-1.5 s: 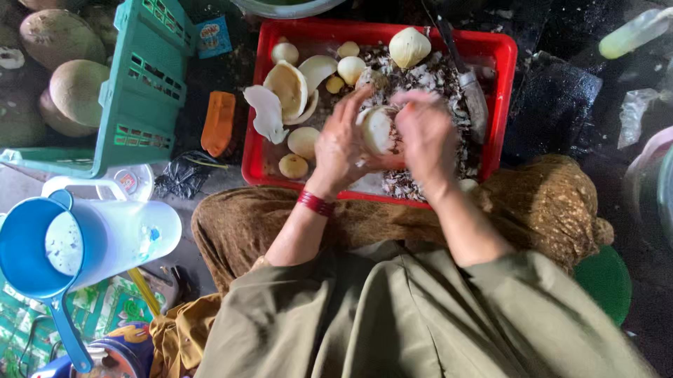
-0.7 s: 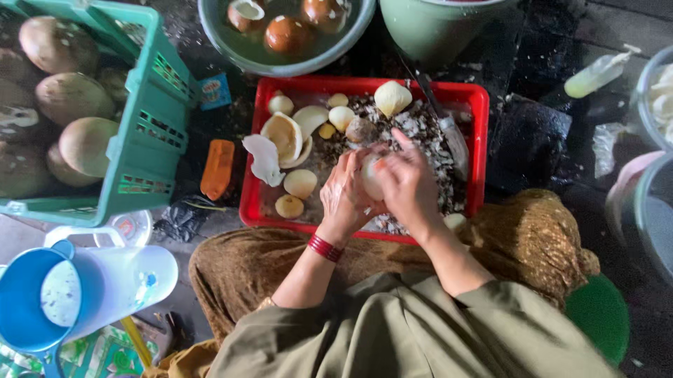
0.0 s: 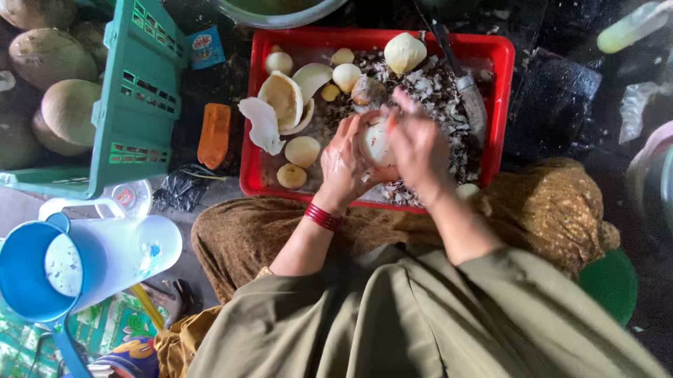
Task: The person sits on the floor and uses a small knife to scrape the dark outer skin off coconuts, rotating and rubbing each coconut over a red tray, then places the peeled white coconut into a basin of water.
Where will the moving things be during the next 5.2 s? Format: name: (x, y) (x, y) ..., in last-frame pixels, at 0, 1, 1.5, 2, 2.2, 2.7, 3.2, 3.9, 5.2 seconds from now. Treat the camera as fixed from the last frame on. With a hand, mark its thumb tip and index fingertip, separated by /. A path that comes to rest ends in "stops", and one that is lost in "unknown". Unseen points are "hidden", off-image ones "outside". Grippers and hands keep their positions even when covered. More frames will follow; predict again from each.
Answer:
peeled white coconut: (379, 143) (384, 142) (380, 147) (383, 139) (383, 138) (391, 142) (317, 55) (302, 98) outside
small dark peeling knife: hidden hidden (396, 122) (398, 110) (398, 104) (401, 90) (397, 140) stops
left hand: (404, 170)/(378, 111) (398, 170)/(387, 120) (395, 170)/(368, 118) (402, 175)/(362, 106) (397, 163)/(380, 107) (406, 176)/(386, 111) (360, 10)/outside (311, 127)/(291, 68) outside
right hand: (389, 115)/(380, 109) (417, 107)/(401, 108) (404, 113)/(393, 113) (420, 111)/(412, 100) (400, 111)/(395, 97) (407, 105)/(400, 100) outside (302, 105)/(297, 74) (306, 14)/outside

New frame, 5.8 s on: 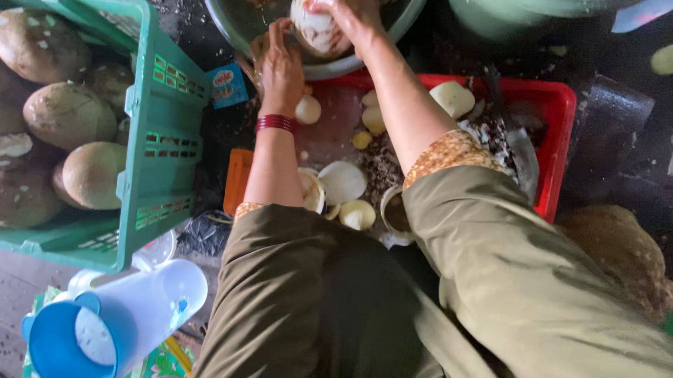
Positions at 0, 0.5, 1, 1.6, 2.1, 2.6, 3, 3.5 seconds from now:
peeled white coconut: (378, 46) (440, 81) outside (399, 187) (647, 316) outside (658, 277) outside
gray plastic basin: outside outside outside outside outside outside (665, 215) (637, 172)
left hand: (295, 40)/(291, 14) (322, 96)/(298, 60) (496, 209)/(490, 158) (372, 204)/(394, 156) (659, 330)/(635, 259) outside/(672, 286) (665, 278)/(641, 231) (672, 351)/outside

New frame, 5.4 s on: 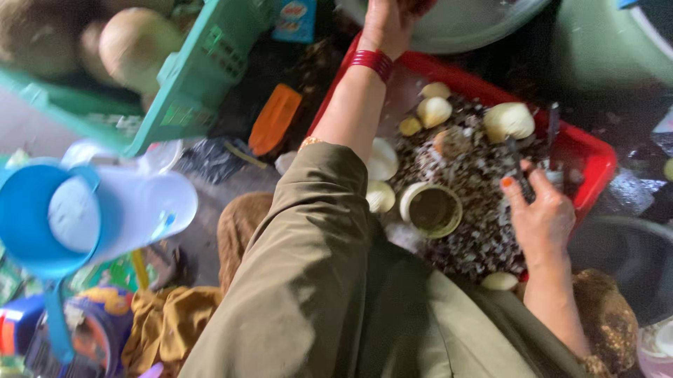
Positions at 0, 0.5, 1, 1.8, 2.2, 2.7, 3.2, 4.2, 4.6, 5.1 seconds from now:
brown-skinned coconut: hidden (426, 171) (432, 218) (425, 225) (425, 225) (431, 224) (430, 221) (425, 217) (426, 222) (418, 222)
small dark peeling knife: (522, 173) (489, 211) (476, 234) (516, 250) (469, 247) (477, 237) (471, 229) (472, 243) (465, 236) (519, 211)
right hand: (503, 181)/(519, 168) (486, 184)/(478, 157) (472, 193)/(461, 182) (512, 205)/(495, 186) (467, 209)/(458, 192) (472, 208)/(457, 190) (465, 207)/(452, 193) (444, 209)/(439, 188) (443, 206)/(437, 187) (443, 220)/(440, 206)

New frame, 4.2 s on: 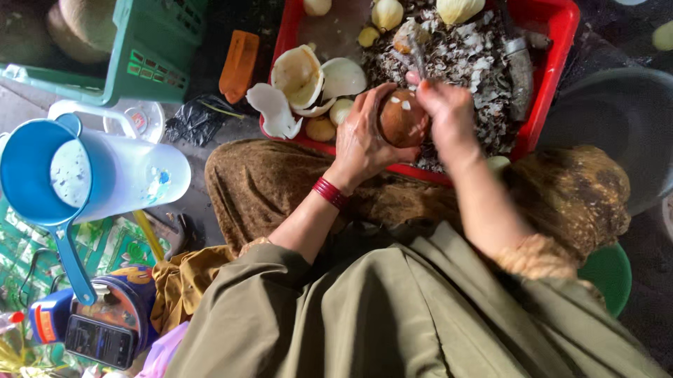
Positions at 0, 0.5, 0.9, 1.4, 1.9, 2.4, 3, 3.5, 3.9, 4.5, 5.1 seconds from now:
small dark peeling knife: (420, 67) (416, 71) (470, 49) (526, 26) (524, 4) (383, 106) (382, 108) (382, 110) (384, 108) stops
left hand: (414, 149)/(393, 87) (414, 151)/(394, 89) (416, 151)/(397, 89) (415, 157)/(406, 88) (416, 157)/(408, 87) (421, 146)/(405, 85) (415, 144)/(406, 87) (419, 149)/(392, 77) (417, 142)/(406, 85) (420, 147)/(409, 82) (421, 137)/(402, 75)
right hand: (412, 93)/(405, 78) (412, 93)/(404, 81) (411, 100)/(407, 90) outside outside (418, 103)/(410, 94) (412, 102)/(409, 90) (423, 107)/(416, 104) (415, 107)/(412, 94) (414, 102)/(409, 85) (421, 111)/(419, 97)

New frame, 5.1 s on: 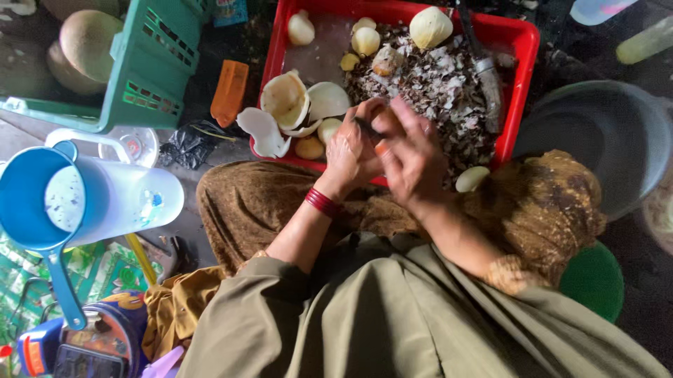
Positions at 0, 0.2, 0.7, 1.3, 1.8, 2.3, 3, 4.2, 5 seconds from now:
brown-skinned coconut: (383, 128) (390, 132) (383, 134) (396, 135) (388, 129) (384, 128) (395, 134) (399, 135) (393, 132)
small dark peeling knife: (368, 129) (398, 95) (358, 125) (381, 106) (399, 90) hidden hidden (399, 87) (392, 80)
left hand: (401, 152)/(379, 94) (403, 162)/(382, 101) (403, 160)/(381, 102) (403, 165)/(387, 99) (402, 160)/(382, 101) (402, 155)/(386, 97) (402, 162)/(391, 97) (405, 169)/(395, 102) (399, 161)/(382, 105)
right hand: (399, 128)/(397, 114) (398, 109)/(391, 105) (388, 124)/(388, 115) (402, 107)/(396, 107) (402, 109)/(397, 112) (388, 111)/(386, 102) (408, 97)/(395, 105) (404, 98)/(394, 101) (391, 102)/(382, 96)

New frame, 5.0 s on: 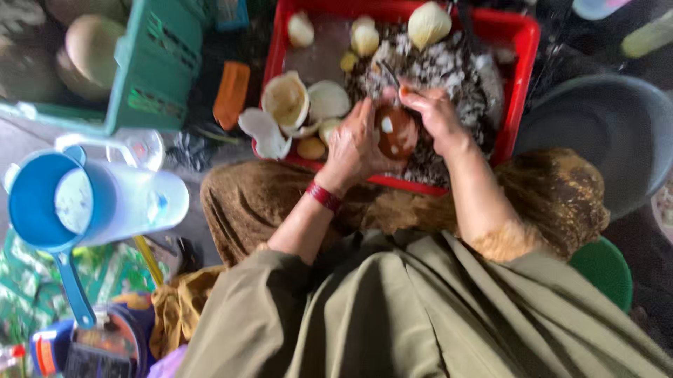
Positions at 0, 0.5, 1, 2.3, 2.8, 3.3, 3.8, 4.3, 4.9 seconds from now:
brown-skinned coconut: (393, 131) (396, 135) (381, 136) (383, 135) (378, 136) (381, 125) stops
small dark peeling knife: (391, 79) (401, 83) (367, 121) hidden (365, 125) (406, 135) (414, 128) (407, 105) (368, 133)
left hand: (400, 160)/(382, 105) (405, 162)/(390, 102) (405, 154)/(383, 106) (403, 160)/(385, 107) (399, 150)/(375, 94) (397, 159)/(365, 96) (398, 162)/(366, 99) (402, 158)/(374, 98) (403, 149)/(381, 102)
right hand: (390, 101)/(381, 95) (408, 102)/(397, 95) (388, 119)/(384, 111) (396, 119)/(391, 109) (381, 130)/(379, 120) (412, 102)/(403, 90) (439, 108)/(415, 117) (409, 107)/(400, 106) (388, 123)/(389, 117)

